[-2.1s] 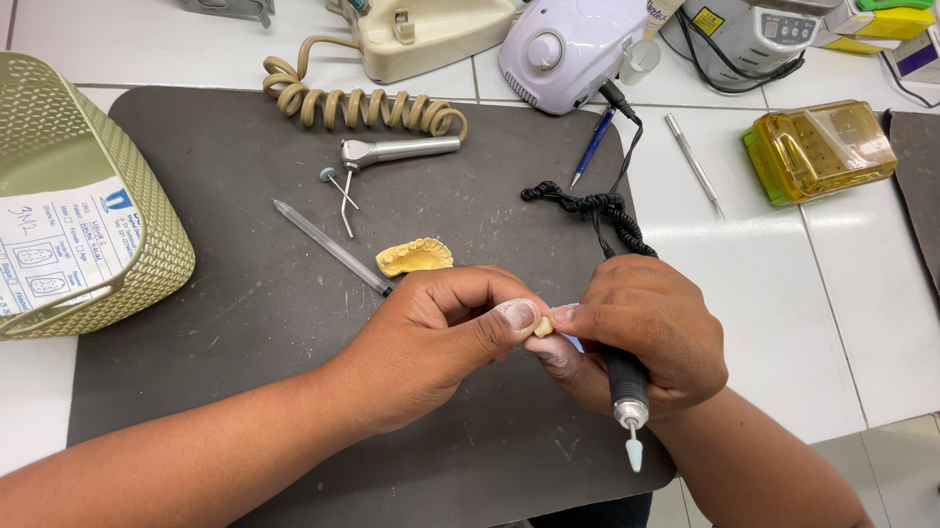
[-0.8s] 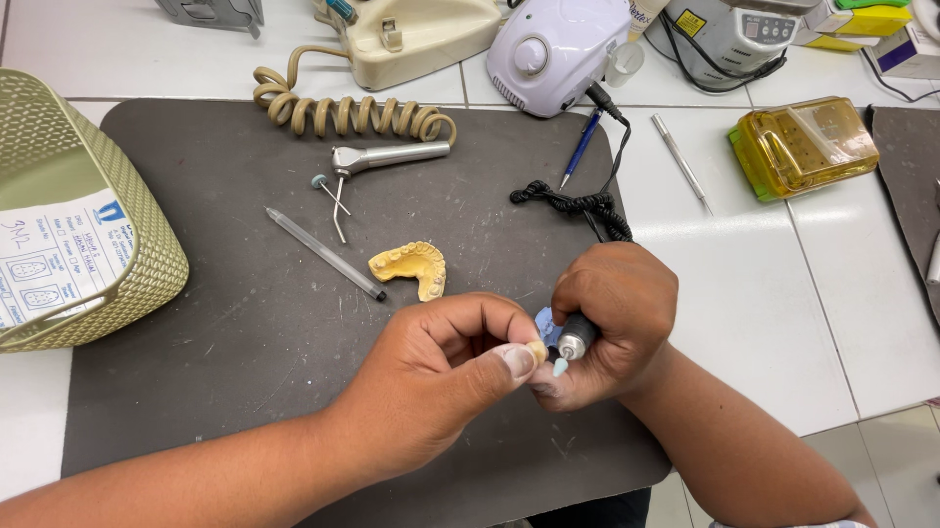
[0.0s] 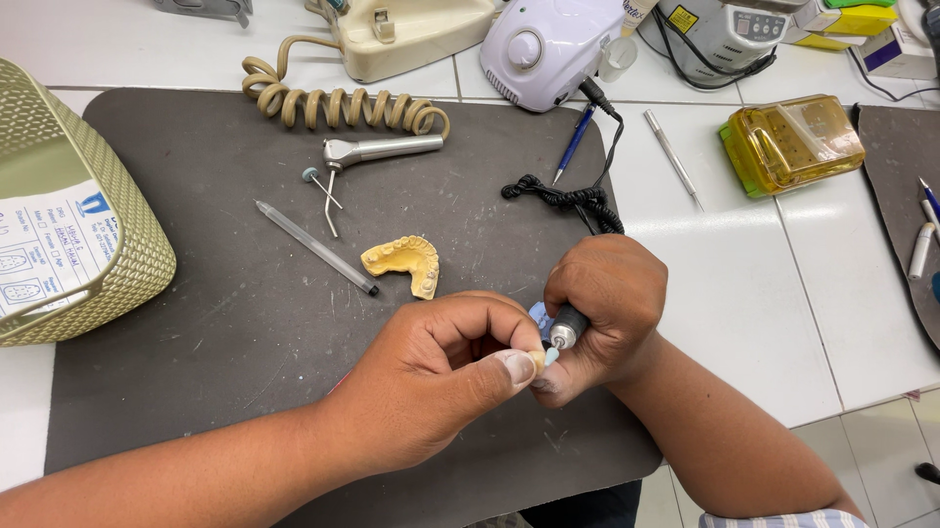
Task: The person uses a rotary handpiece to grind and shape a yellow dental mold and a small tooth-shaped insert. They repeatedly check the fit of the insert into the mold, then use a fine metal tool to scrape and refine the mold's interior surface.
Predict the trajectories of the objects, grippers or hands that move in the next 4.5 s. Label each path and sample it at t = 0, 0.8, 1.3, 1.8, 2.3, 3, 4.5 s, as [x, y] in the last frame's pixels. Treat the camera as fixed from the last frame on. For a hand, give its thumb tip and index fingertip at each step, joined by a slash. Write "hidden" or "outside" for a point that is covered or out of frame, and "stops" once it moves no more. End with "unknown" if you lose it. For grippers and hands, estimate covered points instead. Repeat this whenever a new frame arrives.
black rotary handpiece: [574, 314] [574, 315] [575, 311] [576, 302] [570, 308] [598, 336] [583, 308]
small tooth-shaped insert: [536, 358] [534, 355] [535, 351] [530, 338] [527, 335] [516, 315] [535, 340]
left hand: [525, 363]/[533, 368] [524, 363]/[529, 365] [529, 357]/[528, 363] [516, 342]/[536, 340] [515, 339]/[536, 336] [500, 315]/[526, 329] [527, 355]/[532, 357]
right hand: [521, 367]/[567, 317] [511, 345]/[569, 315] [517, 336]/[571, 313] [516, 330]/[570, 306] [514, 329]/[568, 311] [513, 340]/[534, 296] [533, 352]/[574, 311]

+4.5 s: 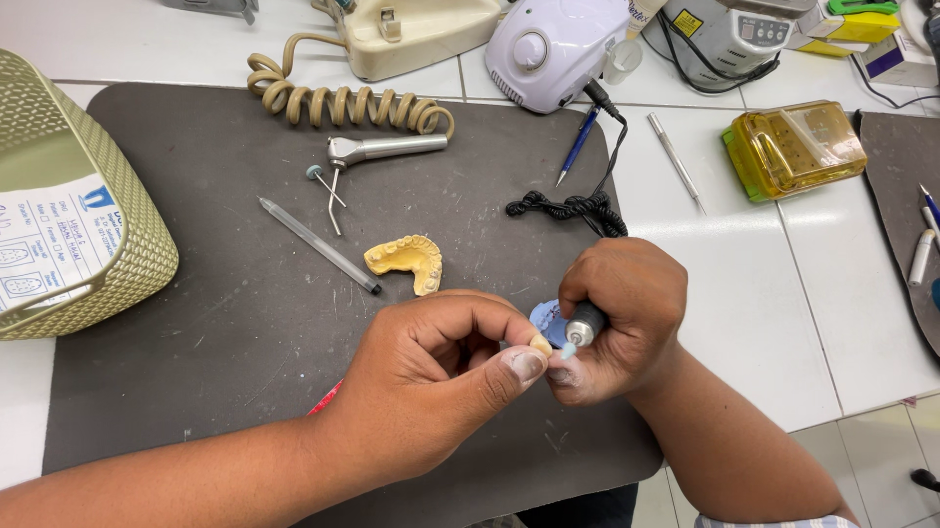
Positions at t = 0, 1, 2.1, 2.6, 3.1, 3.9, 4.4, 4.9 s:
black rotary handpiece: [589, 312] [591, 217] [539, 231] [536, 232] [552, 271] stops
small tooth-shaped insert: [540, 345] [448, 278] [452, 194] [456, 198] [495, 238] hidden hidden hidden
yellow dental mold: [411, 260] [411, 260] [411, 260] [411, 260] [414, 271] [417, 286] [404, 298] [403, 282]
left hand: [532, 360]/[537, 362] [448, 288]/[454, 291] [444, 197]/[441, 203] [451, 203]/[444, 205] [482, 242]/[479, 240] [403, 314]/[419, 250] [399, 304]/[399, 273] [399, 287]/[408, 243]
right hand: [539, 357]/[580, 316] [578, 227]/[580, 209] [520, 238]/[524, 208] [531, 249]/[533, 212] [499, 276]/[521, 224] [535, 226]/[550, 202] [538, 231]/[561, 214] [528, 241]/[550, 227]

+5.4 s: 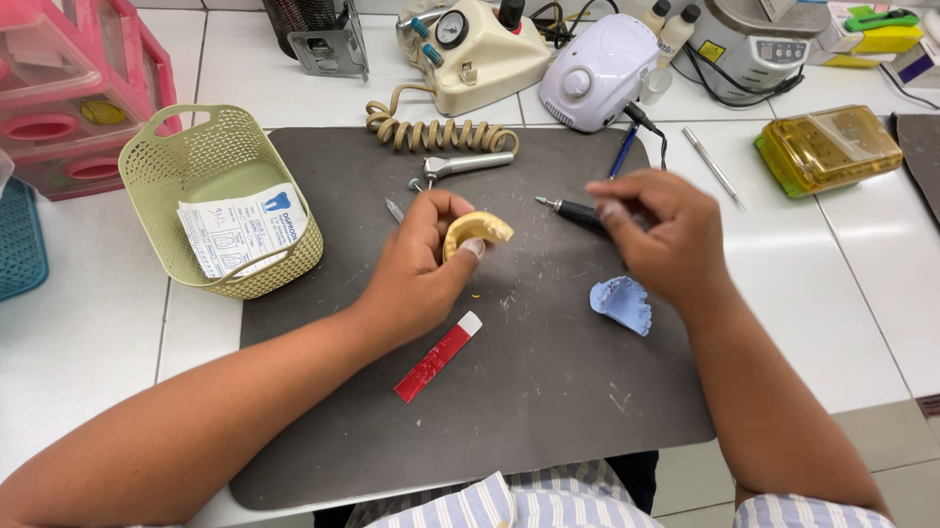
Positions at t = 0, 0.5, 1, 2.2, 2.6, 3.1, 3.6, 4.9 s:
small tooth-shaped insert: hidden [558, 270] [543, 281] hidden hidden [521, 309] [540, 311] [538, 318]
yellow dental mold: [474, 229] [501, 278] [506, 292] [483, 291] [462, 294] [485, 303] [515, 332] [508, 336]
left hand: [478, 244]/[474, 220] [497, 285]/[517, 253] [491, 292]/[519, 260] [502, 307]/[517, 278] [457, 311]/[495, 291] [488, 313]/[522, 283] [498, 341]/[532, 281] [491, 347]/[532, 282]
right hand: [600, 207]/[596, 191] [565, 288]/[565, 263] [542, 302]/[549, 279] [546, 327]/[541, 286] [548, 316]/[546, 280] [536, 342]/[542, 298] [545, 321]/[552, 290] [547, 332]/[554, 302]

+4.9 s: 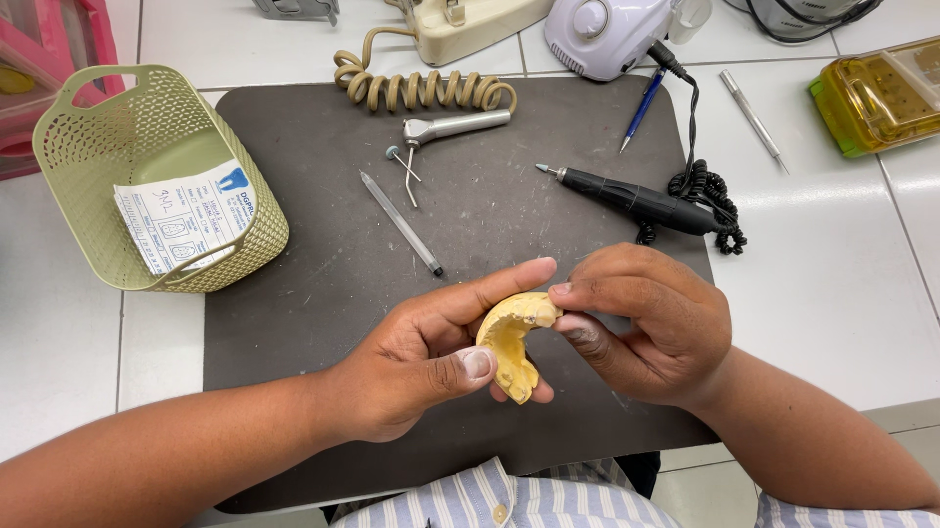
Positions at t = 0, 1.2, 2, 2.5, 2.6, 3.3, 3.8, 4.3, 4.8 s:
black rotary handpiece: [634, 199] [634, 199] [634, 199] [634, 199] [619, 193] [832, 141] [778, 303] [636, 356] [622, 409]
small tooth-shaped insert: [545, 315] [533, 321] [522, 275] [494, 262] [493, 260] [484, 242] [496, 253] hidden hidden
yellow dental mold: [508, 337] [492, 313] [492, 293] [465, 245] [459, 251] [451, 234] [468, 230] [465, 263] [469, 276]
left hand: [486, 357]/[540, 269] [456, 308]/[536, 259] [513, 307]/[508, 257] [473, 247]/[504, 239] [484, 273]/[497, 248] [444, 268]/[462, 197] [390, 181]/[504, 201] [488, 309]/[501, 235] [483, 335]/[504, 255]
right hand: [556, 331]/[564, 295] [538, 358]/[552, 315] [518, 291]/[540, 277] [594, 220]/[599, 192] [605, 212]/[608, 163] [846, 115]/[936, 50] [767, 297]/[721, 207] [579, 343]/[604, 258] [576, 410]/[587, 329]

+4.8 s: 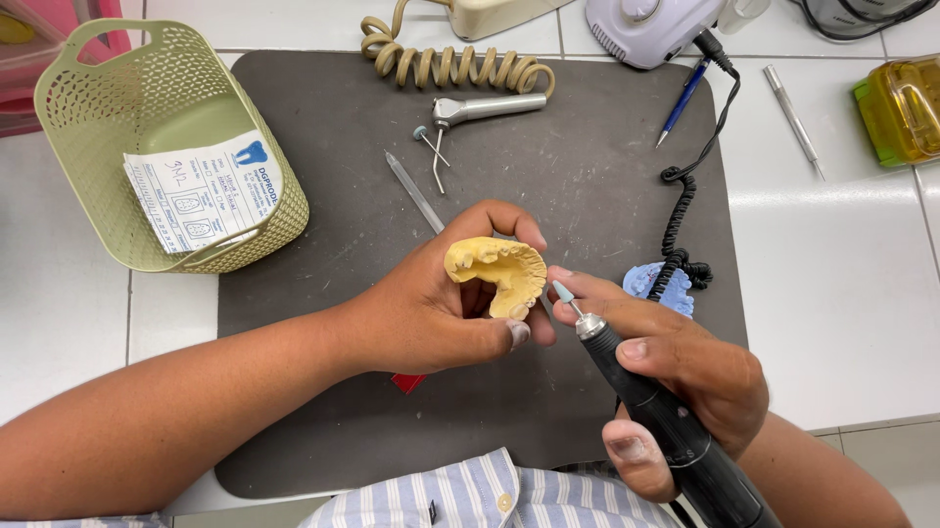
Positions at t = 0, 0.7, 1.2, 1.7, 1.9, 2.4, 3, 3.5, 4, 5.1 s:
black rotary handpiece: [668, 422] [635, 441] [595, 441] [575, 438] [577, 439] [577, 444] [572, 449] [568, 449] [601, 434] [579, 441]
small tooth-shaped insert: hidden [520, 300] [517, 324] hidden hidden hidden hidden hidden hidden hidden
yellow dental mold: [502, 270] [521, 257] [523, 279] [528, 298] stops
left hand: [515, 332]/[540, 250] [522, 321]/[532, 211] [519, 340]/[530, 238] [511, 358]/[531, 255] [508, 356]/[529, 253] [511, 353]/[527, 256] [514, 351]/[529, 258] [520, 352]/[527, 261] [511, 348]/[528, 264] [509, 344]/[521, 267]
right hand: [619, 421]/[640, 340] [587, 407]/[603, 356] [565, 441]/[585, 386] [566, 426]/[578, 385] [573, 429]/[572, 382] [565, 434]/[563, 378] [561, 436]/[560, 382] [559, 435]/[560, 386] [590, 425]/[583, 380] [564, 413]/[526, 380]

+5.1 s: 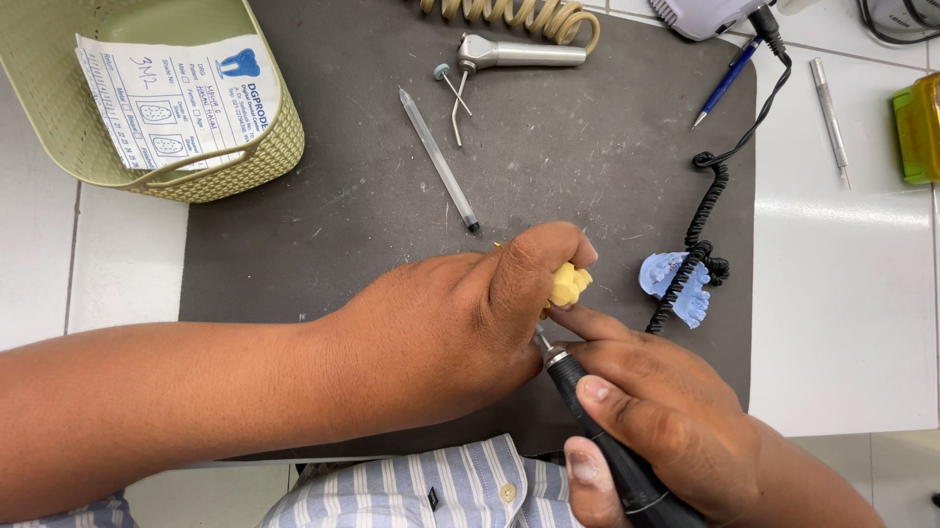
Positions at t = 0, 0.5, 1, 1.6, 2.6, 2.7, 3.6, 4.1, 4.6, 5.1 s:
black rotary handpiece: [614, 447] [607, 451] [637, 449] [631, 449] [625, 453] [624, 454] [738, 457] [749, 436] [772, 451] [772, 444]
small tooth-shaped insert: hidden hidden hidden hidden hidden hidden [552, 333] [553, 332] [567, 347] [566, 341]
yellow dental mold: [567, 285] [564, 283] [553, 276] [551, 277] [553, 283] [553, 284] [554, 281] [541, 285] [539, 300] [523, 302]
left hand: [532, 330]/[565, 250] [536, 336]/[562, 252] [538, 344]/[558, 224] [528, 345]/[553, 230] [540, 348]/[560, 231] [539, 349]/[560, 235] [553, 359]/[569, 234] [558, 355]/[544, 244] [571, 392]/[525, 262] [562, 379]/[501, 274]
right hand: [582, 409]/[552, 373] [599, 414]/[571, 387] [606, 433]/[620, 385] [592, 432]/[600, 371] [605, 435]/[616, 382] [593, 438]/[608, 381] [643, 375]/[630, 326] [699, 385]/[708, 309] [722, 436]/[733, 341] [667, 397]/[688, 333]

